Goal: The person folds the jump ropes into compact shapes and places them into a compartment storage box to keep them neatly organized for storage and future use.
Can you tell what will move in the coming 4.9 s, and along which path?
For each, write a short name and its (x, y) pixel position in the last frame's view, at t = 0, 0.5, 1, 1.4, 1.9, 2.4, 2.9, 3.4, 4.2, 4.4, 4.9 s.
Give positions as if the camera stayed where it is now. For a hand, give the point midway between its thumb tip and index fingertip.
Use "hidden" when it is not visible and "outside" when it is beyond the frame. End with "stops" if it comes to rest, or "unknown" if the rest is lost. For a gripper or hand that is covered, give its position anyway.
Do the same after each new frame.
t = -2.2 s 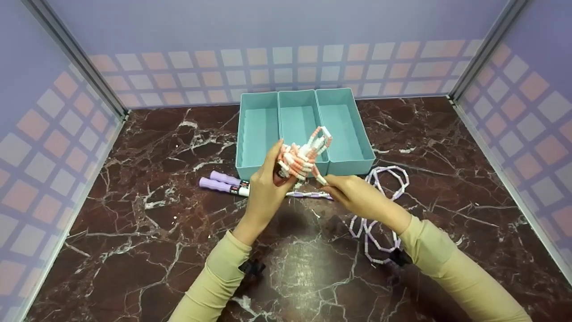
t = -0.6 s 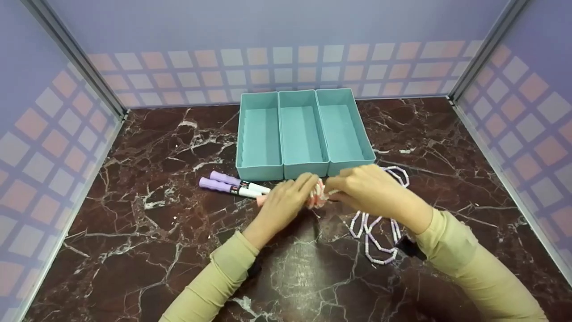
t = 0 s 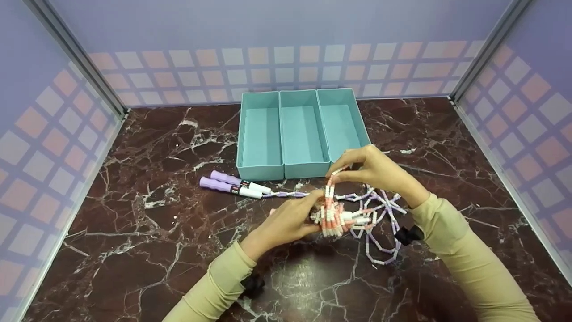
pink and white beaded jump rope: (333, 218) (329, 203) (316, 184) (316, 181) (315, 180) (315, 179) (316, 186) (316, 182) (316, 185) stops
left hand: (321, 208) (320, 194) (308, 179) (308, 177) (309, 175) (309, 174) (311, 180) (308, 177) (310, 179) stops
right hand: (327, 175) (329, 171) (334, 168) (332, 173) (336, 170) (339, 165) (337, 159) (341, 159) stops

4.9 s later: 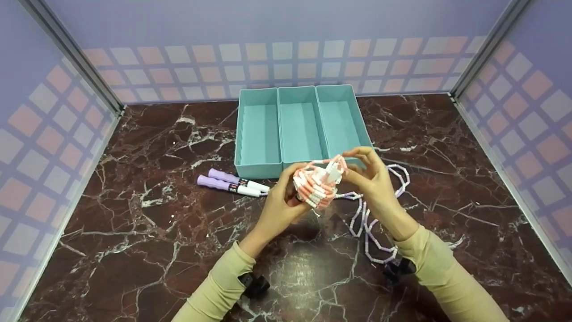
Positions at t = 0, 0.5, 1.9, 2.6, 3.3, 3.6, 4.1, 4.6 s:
pink and white beaded jump rope: (316, 186) (315, 186) (321, 202) (329, 209) (324, 204) (320, 202) (312, 190) (299, 173)
left hand: (308, 180) (308, 182) (313, 196) (326, 203) (318, 198) (314, 197) (308, 185) (293, 168)
right hand: (341, 160) (341, 165) (339, 163) (329, 168) (331, 167) (334, 163) (333, 159) (343, 152)

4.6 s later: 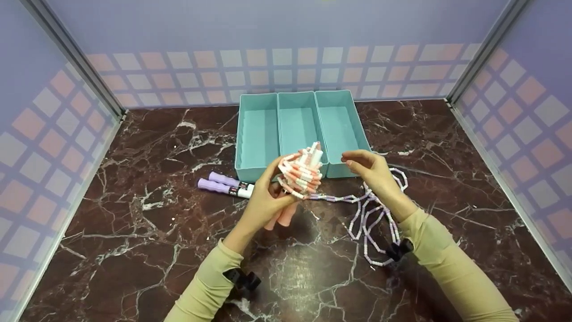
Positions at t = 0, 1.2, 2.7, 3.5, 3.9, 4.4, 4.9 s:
pink and white beaded jump rope: (299, 176) (272, 137) (248, 113) (249, 115) (261, 132) stops
left hand: (292, 171) (266, 130) (243, 106) (244, 109) (240, 102) (237, 104) (227, 120)
right hand: (341, 155) (347, 165) (348, 167) (342, 172) stops

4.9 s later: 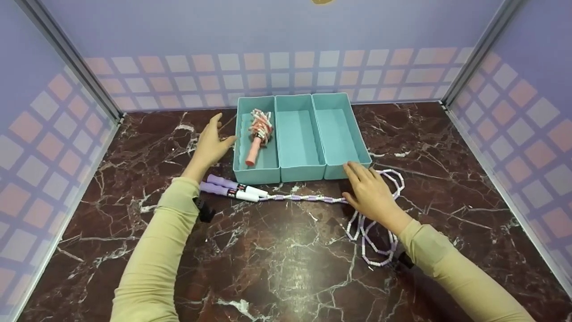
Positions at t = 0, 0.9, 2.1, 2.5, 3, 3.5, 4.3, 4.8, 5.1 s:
purple and white beaded jump rope: (302, 198) (302, 198) (300, 197) (300, 196) (301, 195) (301, 195) (300, 194) (297, 192) (296, 186)
left hand: (225, 122) (223, 154) (222, 186) (222, 192) (223, 199) (227, 209) (231, 215) (242, 216) (251, 211)
right hand: (341, 175) (340, 175) (335, 175) (334, 175) (334, 177) (334, 179) (326, 185) (324, 193) (327, 197)

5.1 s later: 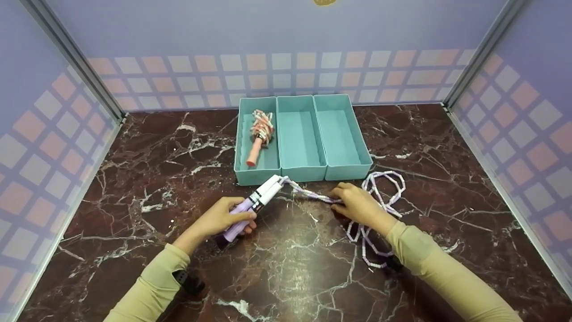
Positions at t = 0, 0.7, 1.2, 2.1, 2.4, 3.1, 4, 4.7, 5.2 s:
purple and white beaded jump rope: (297, 187) (295, 176) (291, 180) (298, 190) (301, 192) (300, 205) (315, 232) (302, 194) (284, 172)
left hand: (252, 212) (265, 201) (276, 197) (294, 209) (302, 211) (298, 216) (294, 238) (296, 206) (279, 172)
right hand: (327, 198) (327, 196) (317, 193) (301, 203) (299, 205) (299, 209) (303, 212) (312, 201) (308, 207)

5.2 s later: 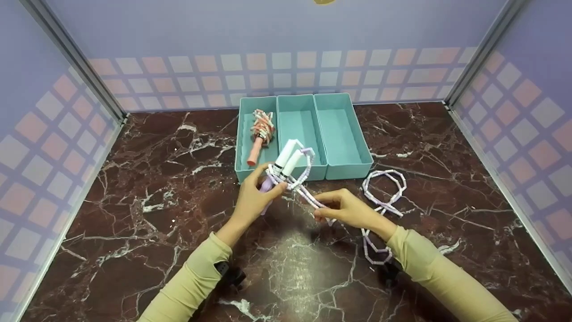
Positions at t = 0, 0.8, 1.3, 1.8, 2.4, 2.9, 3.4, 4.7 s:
purple and white beaded jump rope: (284, 171) (287, 179) (310, 222) (319, 242) (307, 202) (300, 185) (292, 176) (281, 171)
left hand: (279, 171) (277, 181) (297, 218) (305, 241) (302, 200) (298, 184) (290, 176) (276, 170)
right hand: (309, 206) (309, 207) (308, 207) (310, 202) (315, 198) (315, 194) (304, 195) (308, 215)

